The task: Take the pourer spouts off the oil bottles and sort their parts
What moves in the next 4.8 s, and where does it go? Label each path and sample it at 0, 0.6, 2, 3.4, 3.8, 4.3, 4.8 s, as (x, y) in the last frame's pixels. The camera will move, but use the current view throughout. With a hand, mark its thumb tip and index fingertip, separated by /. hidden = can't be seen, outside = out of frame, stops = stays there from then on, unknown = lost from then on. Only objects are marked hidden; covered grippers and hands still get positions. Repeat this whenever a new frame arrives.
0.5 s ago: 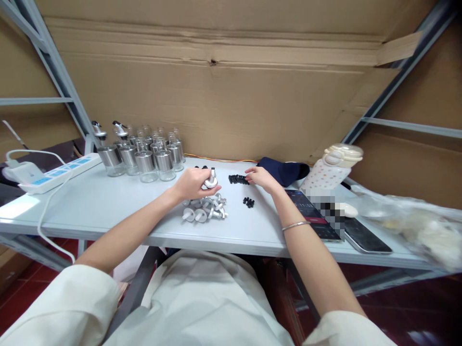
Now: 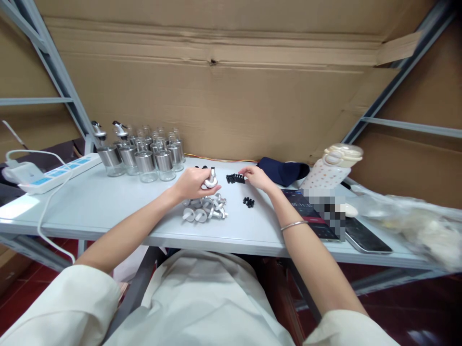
small black spout cap: (213, 168) (214, 168) (228, 178) (243, 188) (245, 191) (246, 196) (245, 197)
left hand: (219, 185)/(210, 182) (219, 187)/(209, 183) (221, 191)/(220, 184) (215, 182)/(215, 175) stops
right hand: (246, 175)/(237, 175) (241, 180)/(234, 182) (224, 170)/(239, 180) (245, 191)/(244, 192) (246, 192)/(244, 193) (246, 195)/(246, 197) (246, 194)/(246, 197)

